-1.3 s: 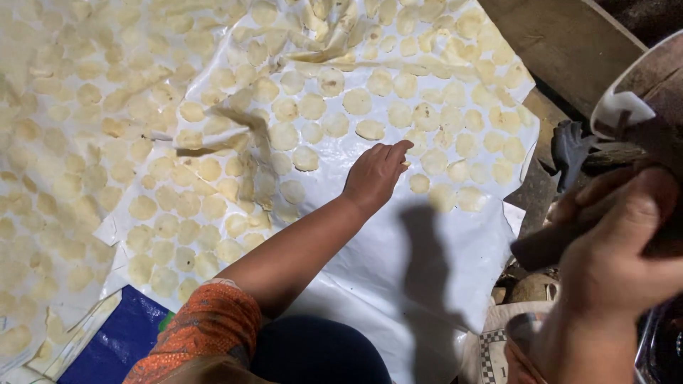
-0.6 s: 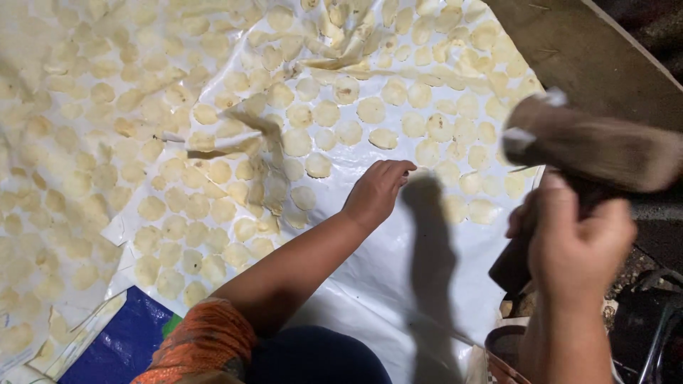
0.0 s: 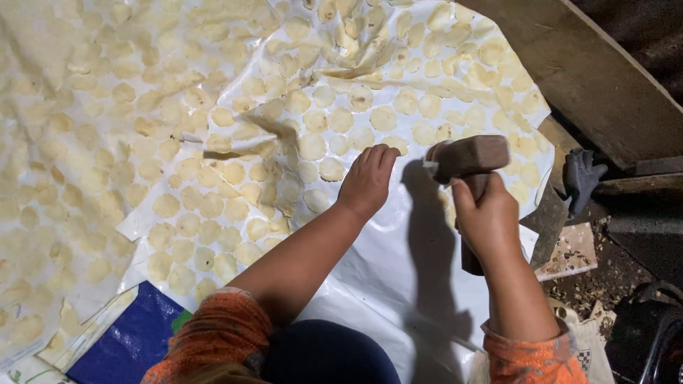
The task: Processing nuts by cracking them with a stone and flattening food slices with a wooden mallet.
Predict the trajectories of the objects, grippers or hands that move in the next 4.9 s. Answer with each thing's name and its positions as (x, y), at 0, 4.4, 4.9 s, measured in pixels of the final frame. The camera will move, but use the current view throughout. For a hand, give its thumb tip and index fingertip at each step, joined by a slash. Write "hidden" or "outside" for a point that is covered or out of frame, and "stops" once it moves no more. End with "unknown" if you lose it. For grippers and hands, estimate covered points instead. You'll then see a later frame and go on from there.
wooden mallet: (471, 181) (539, 272) (539, 272)
right hand: (449, 185)/(471, 191) outside outside

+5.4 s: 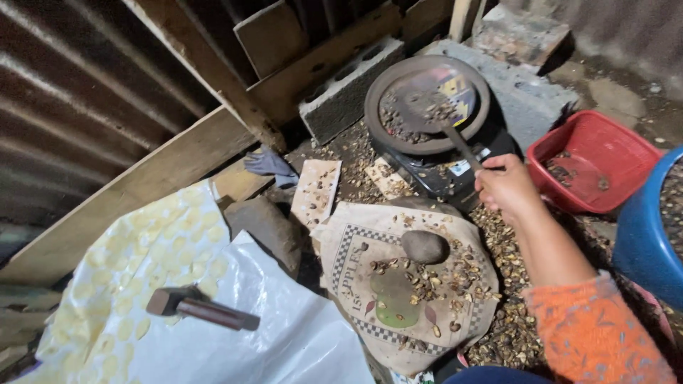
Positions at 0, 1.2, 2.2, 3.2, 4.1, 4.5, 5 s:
slotted metal ladle with wooden handle: (446, 128) (447, 141) (438, 146) (420, 144) stops
round grey stone: (425, 246) (425, 246) (425, 246) (425, 246) (407, 254) (403, 266) (391, 259)
scoop of roasted nuts: (439, 111) (431, 129) (413, 141) hidden (357, 268) (365, 268) (367, 271)
left hand: outside/(198, 359) (403, 299)/(399, 279) (390, 270)/(365, 247) (379, 269)/(362, 245) (371, 267)/(367, 258) (377, 266)/(375, 264) (361, 274)/(361, 262)
right hand: (482, 175)/(489, 164) (501, 191)/(501, 179) (494, 197)/(498, 184) (424, 228)/(414, 216) (392, 259)/(396, 239) (390, 277)/(388, 255) (380, 268)/(372, 248)

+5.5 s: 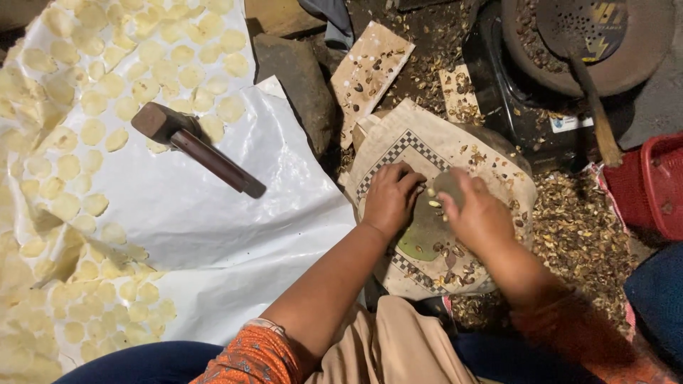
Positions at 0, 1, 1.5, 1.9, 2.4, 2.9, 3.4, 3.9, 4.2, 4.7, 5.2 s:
round grey stone: (449, 188) (443, 178) (438, 175) (447, 176) (430, 190) (447, 188) (430, 173) (426, 184) (440, 179) (452, 199) (458, 195)
left hand: (421, 189)/(420, 182) (406, 186)/(405, 180) (404, 191)/(411, 177) (419, 188)/(413, 182) (410, 190)/(414, 175) (421, 186)/(415, 177) (406, 184)/(408, 173) (401, 196)/(401, 181) (407, 196)/(417, 178) (417, 195)/(415, 188) (430, 189)/(421, 183)
right hand: (446, 193)/(452, 169) (439, 188)/(445, 158) (437, 180)/(444, 154) (445, 184)/(451, 152) (428, 201)/(425, 176) (447, 196)/(449, 173) (430, 180)/(433, 155) (430, 192)/(429, 165) (438, 184)/(438, 158) (450, 205)/(452, 178) (457, 201)/(460, 176)

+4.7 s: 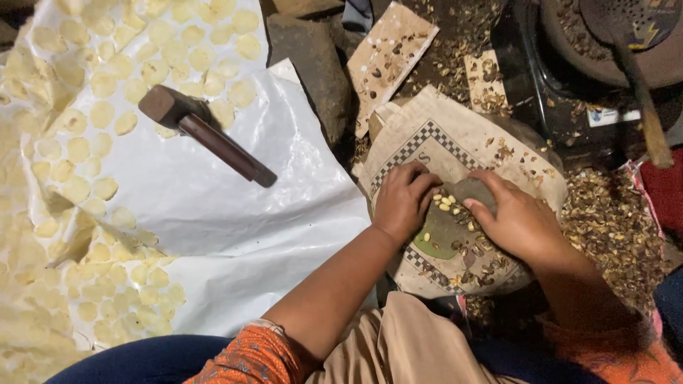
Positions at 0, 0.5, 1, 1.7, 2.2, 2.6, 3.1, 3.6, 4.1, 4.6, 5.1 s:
round grey stone: (474, 195) (480, 191) (464, 176) (450, 189) (440, 174) (501, 166) stops
left hand: (436, 190)/(434, 182) (450, 184)/(441, 177) (423, 183)/(426, 175) (426, 186)/(429, 161) (421, 191)/(419, 162) (437, 192)/(444, 177) (431, 190)/(420, 191) (447, 222)/(445, 201) (457, 291)/(461, 290) (432, 287)/(438, 290) (412, 218)/(410, 221)
right hand: (472, 202)/(476, 173) (480, 198)/(484, 171) (461, 184)/(468, 160) (450, 200)/(444, 170) (433, 189)/(436, 159) (510, 203)/(507, 173) (464, 226)/(459, 222) (527, 235)/(535, 231) (466, 310)/(464, 309) (526, 313)/(535, 309) (550, 308)/(545, 300)

